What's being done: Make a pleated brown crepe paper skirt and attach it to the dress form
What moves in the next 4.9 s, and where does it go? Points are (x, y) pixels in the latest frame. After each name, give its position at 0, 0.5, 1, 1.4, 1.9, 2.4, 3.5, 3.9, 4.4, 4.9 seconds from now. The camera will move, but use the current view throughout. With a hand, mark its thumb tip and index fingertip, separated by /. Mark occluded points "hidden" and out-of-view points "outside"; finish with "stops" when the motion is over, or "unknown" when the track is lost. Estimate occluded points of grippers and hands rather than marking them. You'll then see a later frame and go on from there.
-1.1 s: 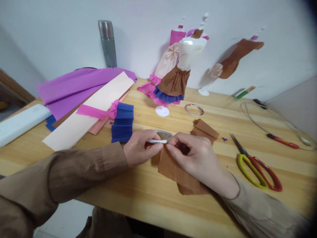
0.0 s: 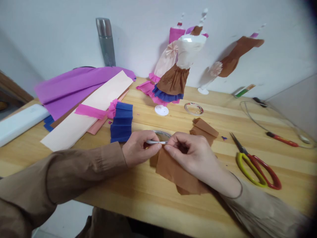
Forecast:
left hand: (160, 144)/(156, 150) (159, 141)/(156, 147) (162, 142)/(157, 148) (162, 144)/(158, 149) (167, 154)/(163, 149) (160, 142)/(157, 146) (165, 149)/(159, 151) (162, 142)/(157, 147) (164, 145)/(158, 147) (165, 146)/(159, 148)
right hand: (166, 145)/(170, 153) (169, 147)/(173, 152) (167, 147)/(166, 152) (167, 145)/(170, 151) (166, 143)/(176, 149) (167, 143)/(173, 148) (166, 145)/(175, 152) (169, 147)/(171, 149) (169, 149)/(169, 153) (169, 146)/(172, 151)

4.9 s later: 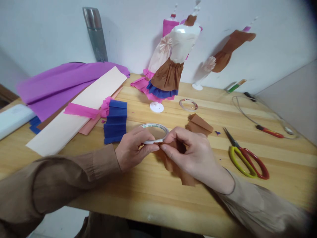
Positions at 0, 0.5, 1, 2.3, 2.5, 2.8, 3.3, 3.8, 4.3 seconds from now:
brown crepe paper strip: (178, 171) (179, 169) (179, 167) (180, 166) (180, 167) (177, 163) (177, 168) (176, 166) (176, 163)
left hand: (160, 145)/(154, 147) (157, 142)/(151, 146) (154, 140)/(149, 143) (159, 147)/(154, 147) (158, 144)/(152, 145) (154, 140)/(150, 142) (155, 141)/(151, 144) stops
right hand: (163, 144)/(167, 149) (161, 142)/(169, 144) (162, 139)/(165, 142) (160, 141)/(173, 149) (161, 141)/(173, 149) (165, 140)/(169, 145) (164, 144)/(163, 149) (164, 143)/(164, 146) (164, 140)/(165, 143)

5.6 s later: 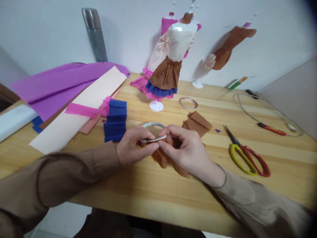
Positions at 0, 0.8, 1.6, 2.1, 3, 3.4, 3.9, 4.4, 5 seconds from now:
brown crepe paper strip: (172, 163) (166, 149) (173, 158) (174, 161) (172, 160) (174, 159) (180, 160) (176, 153) (175, 155)
left hand: (158, 144)/(155, 148) (155, 135)/(152, 142) (158, 140)/(153, 146) (159, 144)/(154, 149) (157, 139)/(153, 147) (158, 142)/(154, 148) (160, 148)/(156, 152) (156, 138)/(152, 143) (158, 142)/(152, 147)
right hand: (160, 141)/(160, 139) (166, 138)/(164, 129) (163, 140)/(165, 146) (162, 139)/(169, 147) (165, 141)/(167, 148) (165, 138)/(169, 146) (163, 143)/(177, 144) (169, 137)/(173, 141) (167, 139)/(169, 144)

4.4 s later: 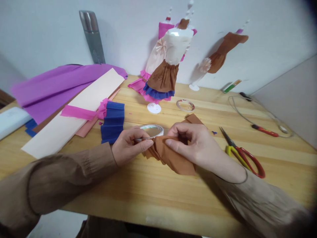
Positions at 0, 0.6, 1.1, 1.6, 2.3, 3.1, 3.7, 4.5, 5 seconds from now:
white tape roll: (151, 132) (153, 135) (154, 136) (154, 137) (155, 137) (148, 127) stops
brown crepe paper strip: (173, 157) (173, 159) (171, 158) (170, 158) (170, 160) (168, 154) (166, 148) stops
right hand: (166, 140)/(170, 144) (165, 143)/(166, 148) (166, 141)/(169, 147) (165, 140)/(170, 145) (165, 143)/(174, 149) (165, 143)/(170, 152) (164, 150)/(171, 163) (167, 155)/(174, 168) (170, 150)/(177, 164)

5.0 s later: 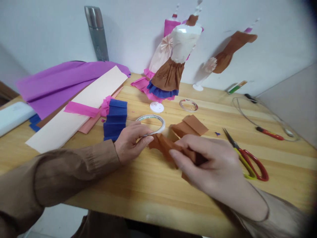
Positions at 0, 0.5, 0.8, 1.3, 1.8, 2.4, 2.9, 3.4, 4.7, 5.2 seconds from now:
white tape roll: (151, 126) (153, 128) (154, 130) (155, 130) (155, 130) (155, 130) (156, 131) (156, 132) (161, 121) (161, 126)
brown crepe paper strip: (169, 147) (175, 143) (175, 155) (175, 158) (175, 160) (175, 161) (176, 162) (176, 162) (177, 145) (179, 155)
left hand: (153, 137)/(155, 140) (154, 139)/(154, 143) (155, 142)/(156, 145) (156, 142)/(155, 145) (156, 143)/(155, 147) (156, 143)/(155, 148) (156, 143)/(155, 149) (157, 144)/(157, 151) (154, 128)/(149, 130) (170, 137)/(153, 147)
right hand: (174, 148)/(181, 162) (175, 142)/(179, 143) (170, 141)/(172, 147) (168, 143)/(169, 148) (167, 143)/(165, 148) (166, 141)/(168, 146) (165, 139)/(170, 145) (165, 141)/(172, 147) (169, 126)/(171, 134) (166, 136)/(166, 142)

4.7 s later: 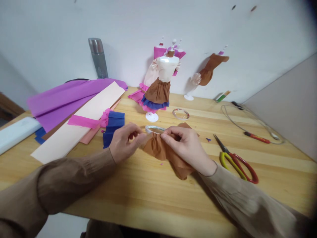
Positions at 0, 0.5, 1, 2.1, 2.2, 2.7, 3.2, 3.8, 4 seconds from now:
white tape roll: (155, 130) (155, 135) (145, 135) (146, 140) stops
brown crepe paper strip: (169, 152) (170, 160) (170, 171) (166, 172) (167, 170) (166, 174) (167, 169) (166, 174) (167, 172)
left hand: (149, 137)/(144, 139) (161, 145)/(148, 154) (150, 149)/(149, 154) (151, 152)/(149, 157) (150, 153)/(149, 157) (152, 156)/(150, 158) (149, 152)/(149, 156) (150, 153)/(150, 157) (150, 155)/(150, 157)
right hand: (161, 135)/(164, 142) (159, 143)/(160, 149) (156, 148)/(155, 132) (157, 153)/(158, 160) (158, 151)/(161, 157) (155, 152)/(164, 159) (160, 149)/(163, 155) (156, 153)/(155, 157) (158, 151)/(160, 157)

